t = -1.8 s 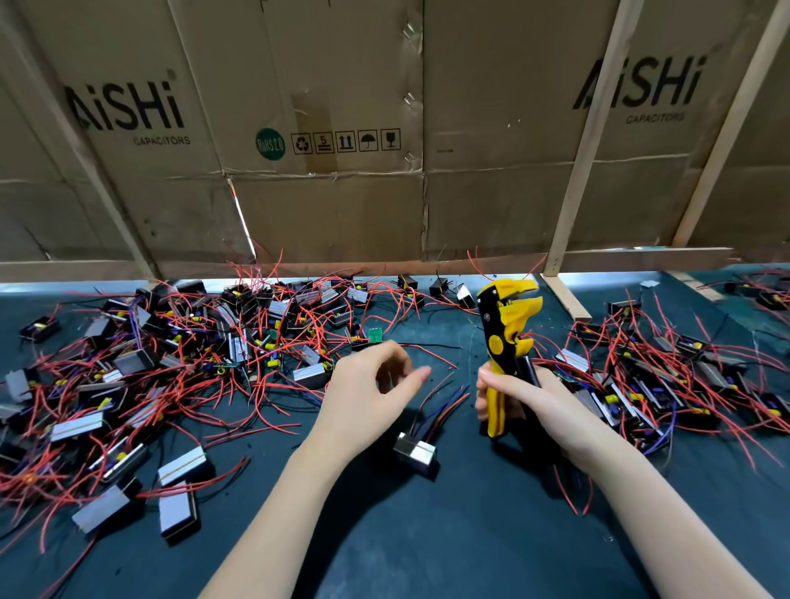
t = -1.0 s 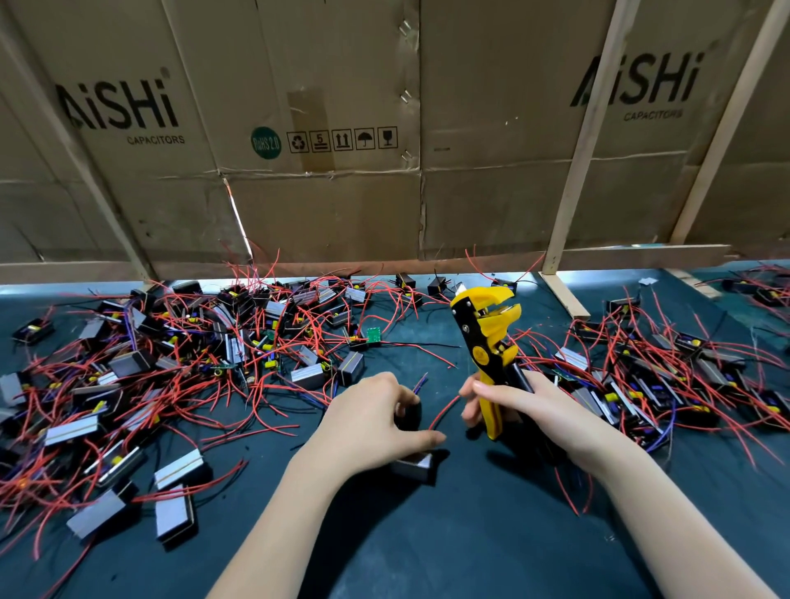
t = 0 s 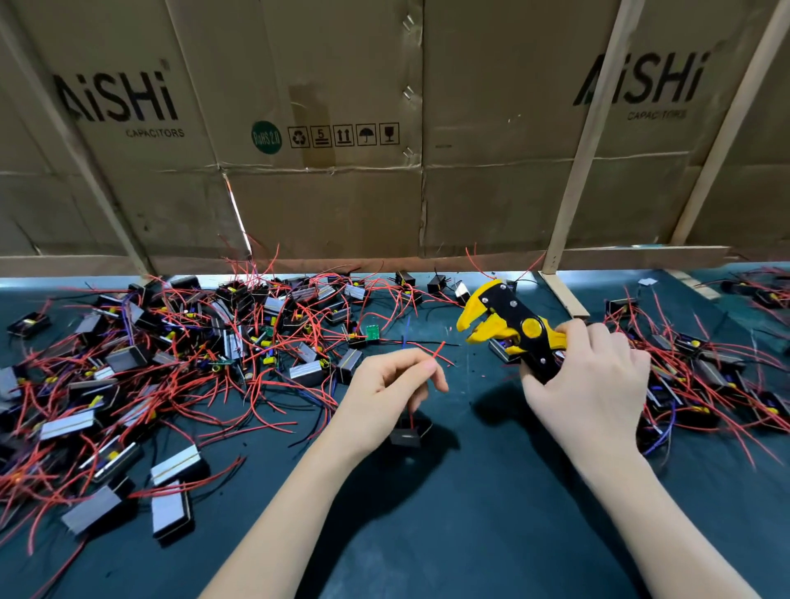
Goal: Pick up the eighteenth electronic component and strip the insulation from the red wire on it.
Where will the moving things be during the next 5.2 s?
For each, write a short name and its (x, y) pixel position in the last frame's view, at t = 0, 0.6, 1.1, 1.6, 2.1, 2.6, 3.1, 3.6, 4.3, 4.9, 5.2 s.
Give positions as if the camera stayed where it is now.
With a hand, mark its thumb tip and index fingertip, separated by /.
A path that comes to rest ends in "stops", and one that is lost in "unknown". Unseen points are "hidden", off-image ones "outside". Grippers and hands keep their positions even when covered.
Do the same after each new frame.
yellow and black wire stripper: (523, 329) (501, 341) (497, 344) (503, 344) (534, 324) (525, 330) (516, 334) stops
black component with red and purple wires: (409, 431) (409, 439) (405, 442) (408, 441) (420, 435) (422, 446) (401, 425) (405, 431) (389, 450) hidden hidden
left hand: (432, 359)/(442, 391) (439, 368)/(444, 399) (430, 371)/(436, 401) (414, 342)/(379, 327) (434, 381)/(412, 376) (434, 410)/(426, 410) (433, 377)/(431, 383) (414, 381)/(401, 368) (409, 387)/(413, 367) (388, 389)/(413, 387) (396, 391)/(413, 370)
right hand: (530, 364)/(568, 344) (513, 383)/(549, 356) (507, 374)/(538, 373) (508, 390)/(542, 398) (514, 342)/(557, 355) (506, 348)/(550, 362) (503, 356)/(546, 365) (500, 360)/(546, 365) (500, 363)/(544, 367) (498, 357)/(537, 358) (500, 356)/(538, 356)

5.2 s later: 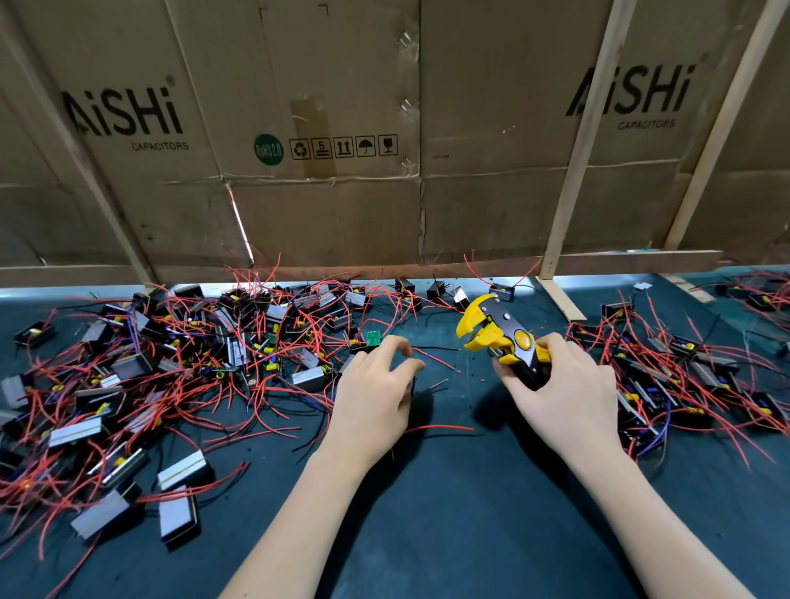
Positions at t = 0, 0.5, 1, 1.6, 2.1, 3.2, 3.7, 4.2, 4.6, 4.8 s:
yellow and black wire stripper: (515, 338) (511, 342) (499, 352) (488, 358) (486, 364) (508, 350) (482, 366) (565, 321) (576, 314) (506, 336)
black component with red and purple wires: hidden hidden (394, 450) (392, 457) (386, 459) (392, 402) (454, 397) (514, 394) (514, 394) hidden
left hand: (397, 396)/(413, 375) (408, 381)/(422, 376) (428, 382)/(441, 382) (427, 380)/(432, 393) (426, 387)/(432, 399) (421, 420)/(408, 400) (452, 369)/(453, 380) (373, 347)/(373, 336) (377, 356)/(365, 313) (384, 364)/(382, 347)
right hand: (498, 360)/(535, 360) (496, 364)/(534, 365) (499, 380)/(543, 366) (490, 388)/(529, 376) (491, 395)/(528, 390) (488, 371)/(528, 386) (458, 412)/(481, 392) (568, 354)/(599, 338) (523, 331)/(533, 344) (477, 356)/(471, 388)

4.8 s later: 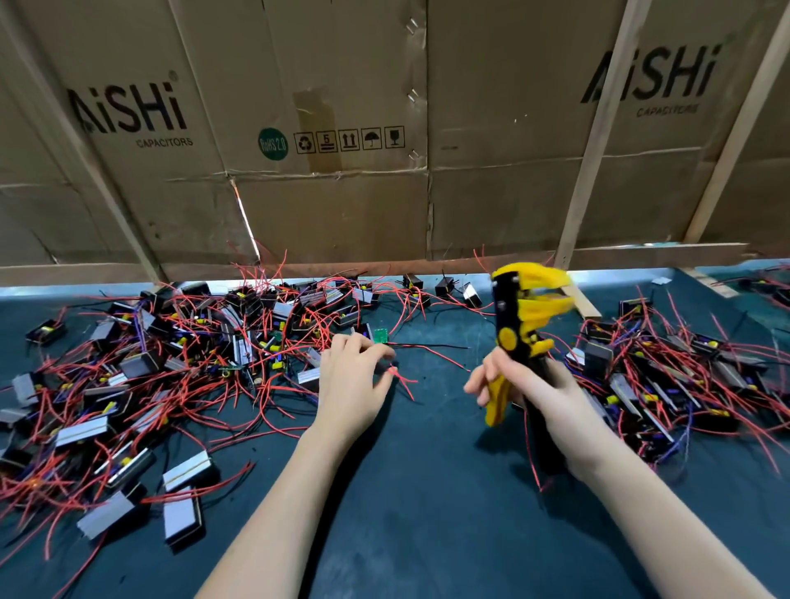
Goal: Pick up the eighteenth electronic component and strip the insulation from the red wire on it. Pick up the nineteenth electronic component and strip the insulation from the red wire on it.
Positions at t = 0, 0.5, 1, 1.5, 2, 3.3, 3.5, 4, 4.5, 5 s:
yellow and black wire stripper: (518, 336) (538, 332) (552, 326) (527, 346) (511, 355) (504, 359) (510, 357) (501, 364) (496, 371) (495, 374)
black component with red wires: hidden (430, 476) (440, 486) (423, 471) (410, 422) (411, 434) (415, 432) (412, 445) (400, 448) (399, 449)
left hand: (391, 363)/(390, 345) (405, 404)/(438, 422) (489, 512)/(504, 490) (446, 423)/(444, 417) (445, 388)/(434, 386) (440, 391)/(437, 392) (447, 386)/(444, 395) (454, 396)/(467, 414) (452, 399)/(457, 425) (451, 391)/(451, 422)
right hand: (488, 357)/(481, 390) (514, 350)/(527, 372) (517, 344)/(533, 369) (533, 370)/(560, 357) (517, 388)/(554, 368) (505, 401)/(544, 406) (509, 384)/(548, 383) (500, 390)/(537, 376) (502, 402)/(537, 401) (499, 409)/(533, 401)

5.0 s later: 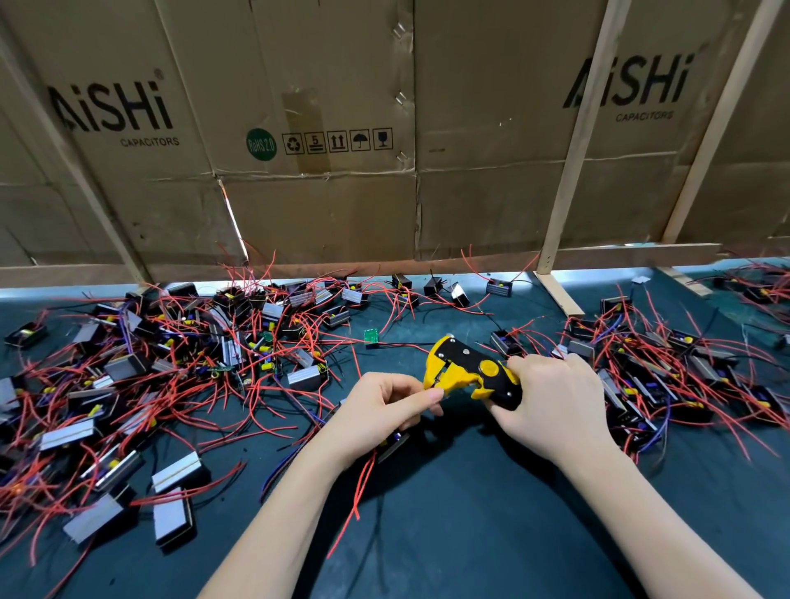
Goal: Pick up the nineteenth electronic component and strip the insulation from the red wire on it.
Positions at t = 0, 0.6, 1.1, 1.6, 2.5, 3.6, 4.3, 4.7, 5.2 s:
yellow and black wire stripper: (483, 371) (460, 354) (490, 340) (472, 354) (472, 357) (587, 288) (545, 302) (534, 306) (532, 307)
black component with red wires: (390, 445) (386, 428) (393, 439) (390, 436) (388, 438) hidden hidden hidden hidden
black component with red wires: hidden hidden hidden hidden hidden hidden hidden (335, 314) (396, 283)
left hand: (440, 387)/(440, 417) (411, 356)/(423, 387) (420, 390)/(434, 402) (419, 386)/(421, 402) (416, 383)/(421, 399) (419, 367)/(422, 323) (322, 332)/(325, 321) (335, 322)/(323, 312) (385, 310)/(385, 284)
right hand: (487, 405)/(519, 396) (487, 400)/(513, 351) (501, 371)/(553, 358) (490, 381)/(538, 358) (497, 388)/(541, 387) (559, 307)/(589, 313) (523, 328)/(536, 327) (516, 335)/(527, 330) (513, 335)/(530, 330)

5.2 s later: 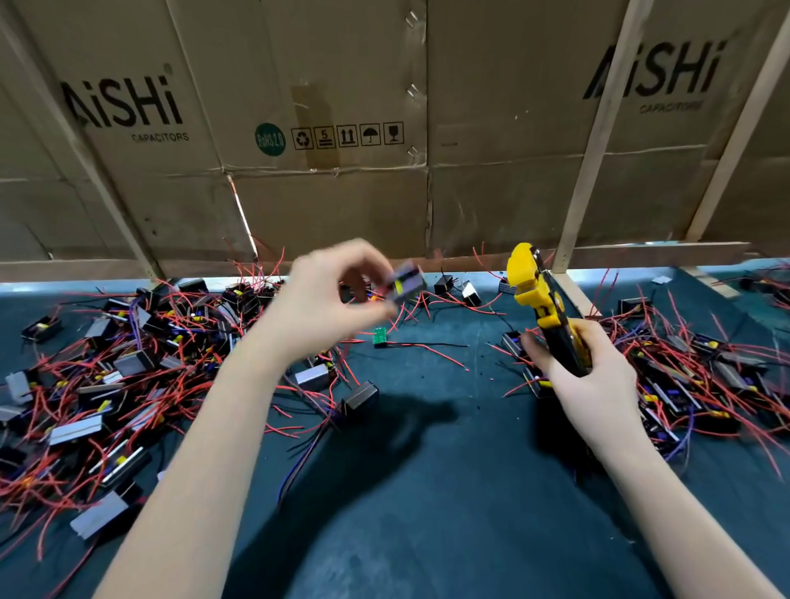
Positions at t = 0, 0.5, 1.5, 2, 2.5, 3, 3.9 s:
yellow and black wire stripper: (547, 309) (556, 306) (514, 345) (490, 349) (489, 354) (484, 361) (494, 362)
black component with red wires: (405, 283) (420, 437) (409, 418) (420, 406) (424, 414) (417, 423) (414, 434)
left hand: (393, 311)/(393, 284) (454, 418)/(443, 405) (414, 386)/(416, 392) (424, 375)/(428, 379) (427, 384)/(425, 388) (431, 395)/(431, 406) (431, 412)/(430, 413)
right hand: (527, 338)/(544, 332) (531, 336)/(552, 330) (526, 369)/(581, 351) (503, 383)/(549, 353) (510, 386)/(552, 368) (509, 395)/(547, 379) (511, 390)/(555, 359)

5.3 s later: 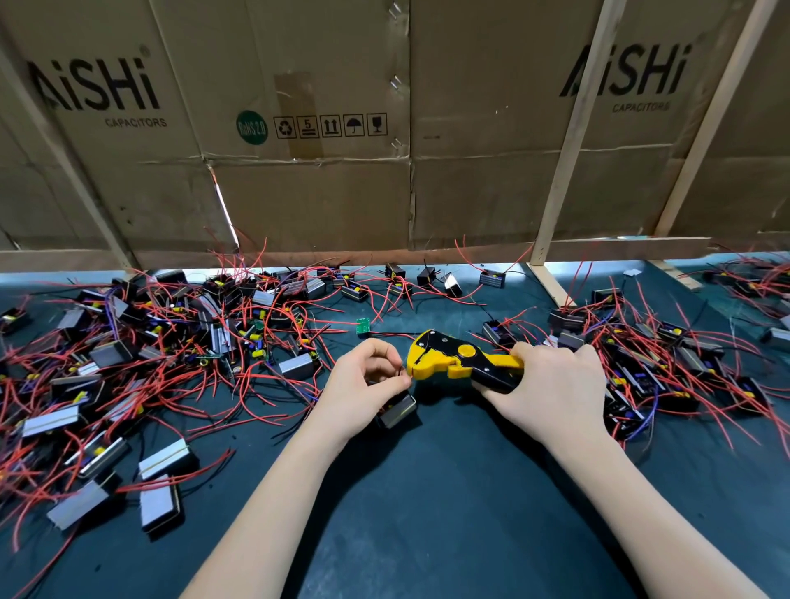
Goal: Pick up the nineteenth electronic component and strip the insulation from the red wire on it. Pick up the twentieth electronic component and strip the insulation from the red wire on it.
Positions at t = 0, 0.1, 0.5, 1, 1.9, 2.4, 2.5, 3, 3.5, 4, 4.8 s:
yellow and black wire stripper: (464, 356) (465, 351) (468, 345) (510, 320) (522, 310) (573, 282) (569, 286) (543, 305) (521, 310) (505, 313) (551, 290)
black component with red wires: (397, 410) (400, 410) (402, 412) (393, 408) (371, 425) (518, 319) hidden hidden hidden hidden hidden
black and grey component with red wires: (111, 354) (111, 354) (111, 354) (111, 354) (111, 354) (111, 354) (111, 354) (111, 354) (129, 346) (144, 339) (377, 325)
left hand: (409, 380)/(398, 368) (409, 379)/(399, 367) (410, 383)/(404, 370) (403, 373)/(408, 377) (412, 367)/(415, 374) (526, 324)/(529, 311) unknown
right hand: (475, 386)/(520, 384) (477, 388)/(523, 390) (476, 367)/(526, 342) (512, 353)/(564, 330) (519, 342)/(568, 318) (583, 320)/(608, 308) unknown

